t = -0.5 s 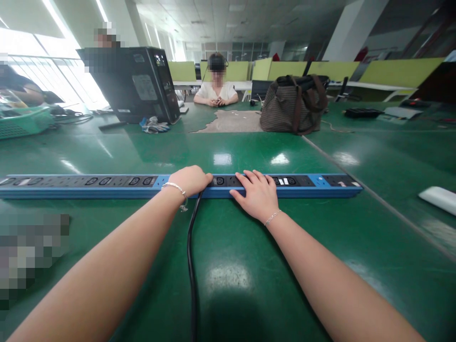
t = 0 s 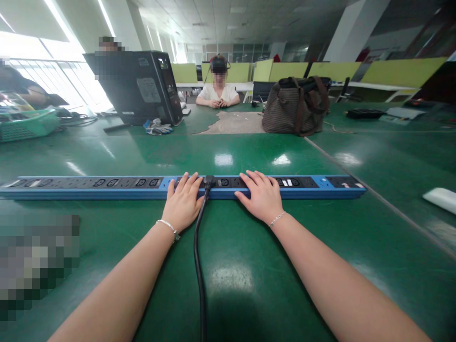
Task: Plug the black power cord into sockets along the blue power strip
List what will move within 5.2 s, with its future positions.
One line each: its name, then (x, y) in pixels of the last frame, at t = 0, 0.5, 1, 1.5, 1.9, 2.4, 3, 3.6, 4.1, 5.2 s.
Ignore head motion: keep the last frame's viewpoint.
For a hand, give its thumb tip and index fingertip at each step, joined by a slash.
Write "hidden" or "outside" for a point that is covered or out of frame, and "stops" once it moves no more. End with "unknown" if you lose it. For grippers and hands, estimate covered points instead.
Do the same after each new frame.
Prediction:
black power cord: (196, 244) (198, 242) (200, 241) (203, 241) (225, 239) (286, 244) (279, 247) (279, 248) (277, 248) (346, 254)
right hand: (237, 191)/(240, 175) (207, 190)/(203, 180) (212, 186)/(205, 173) (213, 185)/(206, 174) (233, 174)/(233, 159) (274, 181)/(270, 168) (268, 183)/(263, 172) (268, 185)/(262, 174) (268, 185)/(263, 174) (327, 172)/(320, 168)

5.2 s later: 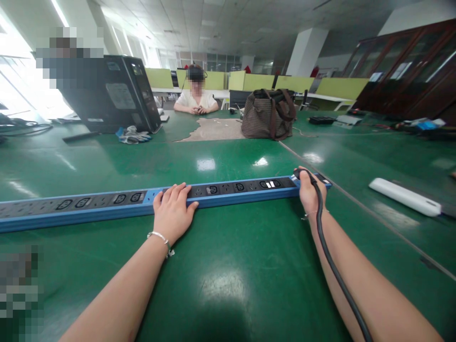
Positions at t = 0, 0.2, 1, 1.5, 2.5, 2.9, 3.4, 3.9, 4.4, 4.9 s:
black power cord: (323, 242) (318, 244) (314, 247) (328, 243) (331, 246) (328, 245) (330, 249) (349, 246) (323, 247) (322, 247)
right hand: (301, 173)/(295, 170) (295, 175)/(290, 172) (288, 181)/(287, 174) (308, 173)/(302, 169) (302, 177)/(297, 174) (300, 180)/(299, 173) (300, 180)/(298, 174) (331, 173)/(317, 174) (294, 176)/(289, 174) (293, 177)/(289, 173)

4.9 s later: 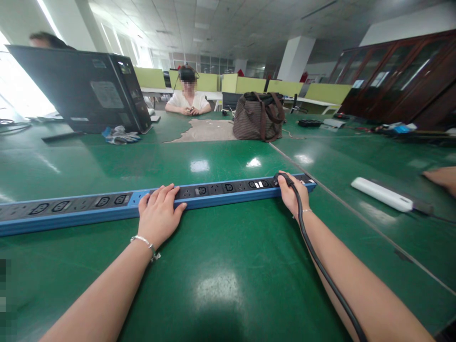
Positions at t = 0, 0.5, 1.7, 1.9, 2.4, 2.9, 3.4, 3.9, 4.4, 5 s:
black power cord: (308, 244) (309, 245) (304, 245) (305, 245) (299, 244) (275, 246) (270, 247) (265, 247) (267, 251) (266, 252)
right hand: (280, 177)/(277, 173) (281, 178)/(278, 174) (277, 180)/(275, 176) (286, 175)/(281, 173) (267, 178)/(262, 175) (245, 180)/(243, 177) (242, 183)/(243, 177) stops

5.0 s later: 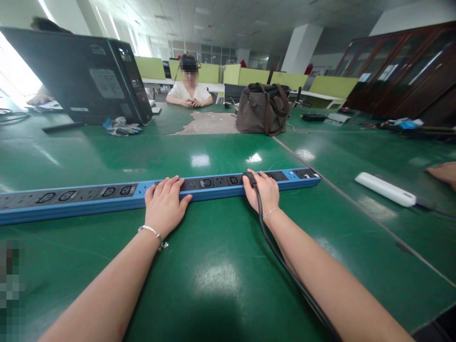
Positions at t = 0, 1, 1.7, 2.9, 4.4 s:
black power cord: (270, 243) (271, 241) (216, 245) (196, 247) (191, 243)
left hand: (188, 194)/(184, 180) (188, 194)/(184, 181) (188, 194)/(186, 180) (184, 192)/(184, 181) (195, 189)/(196, 178)
right hand: (245, 178)/(247, 171) (241, 175)/(239, 169) (191, 175)/(194, 174) (184, 180)/(192, 172) (212, 198)/(206, 183)

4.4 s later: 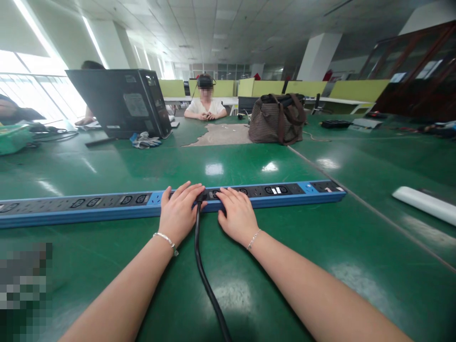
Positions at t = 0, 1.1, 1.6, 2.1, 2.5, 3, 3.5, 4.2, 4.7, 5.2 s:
black power cord: (197, 256) (196, 246) (196, 244) (195, 243) (181, 239) (116, 250) (126, 253) (132, 252) (132, 255) (133, 257)
left hand: (204, 200)/(205, 189) (202, 199)/(204, 189) (203, 198)/(205, 190) (203, 200)/(204, 190) (186, 189)/(185, 178) (149, 195)/(147, 187) (155, 200)/(154, 191) stops

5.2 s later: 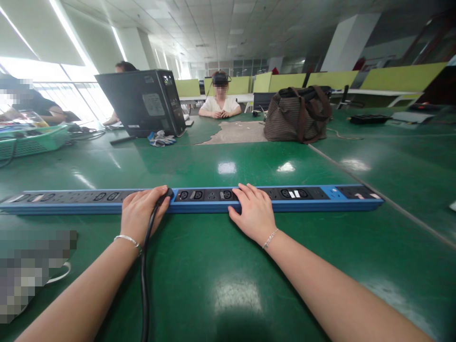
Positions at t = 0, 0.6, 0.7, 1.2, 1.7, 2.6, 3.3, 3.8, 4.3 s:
black power cord: (144, 253) (146, 253) (145, 254) (145, 257) (79, 254) (91, 256) (94, 259) (93, 263) (96, 264)
left hand: (168, 198)/(167, 191) (168, 199)/(167, 191) (168, 198)/(166, 191) (166, 197)/(165, 187) (110, 194)/(102, 186) (118, 196)/(114, 187) (122, 198)/(118, 188) (107, 205)/(118, 190) (117, 197)/(117, 190)

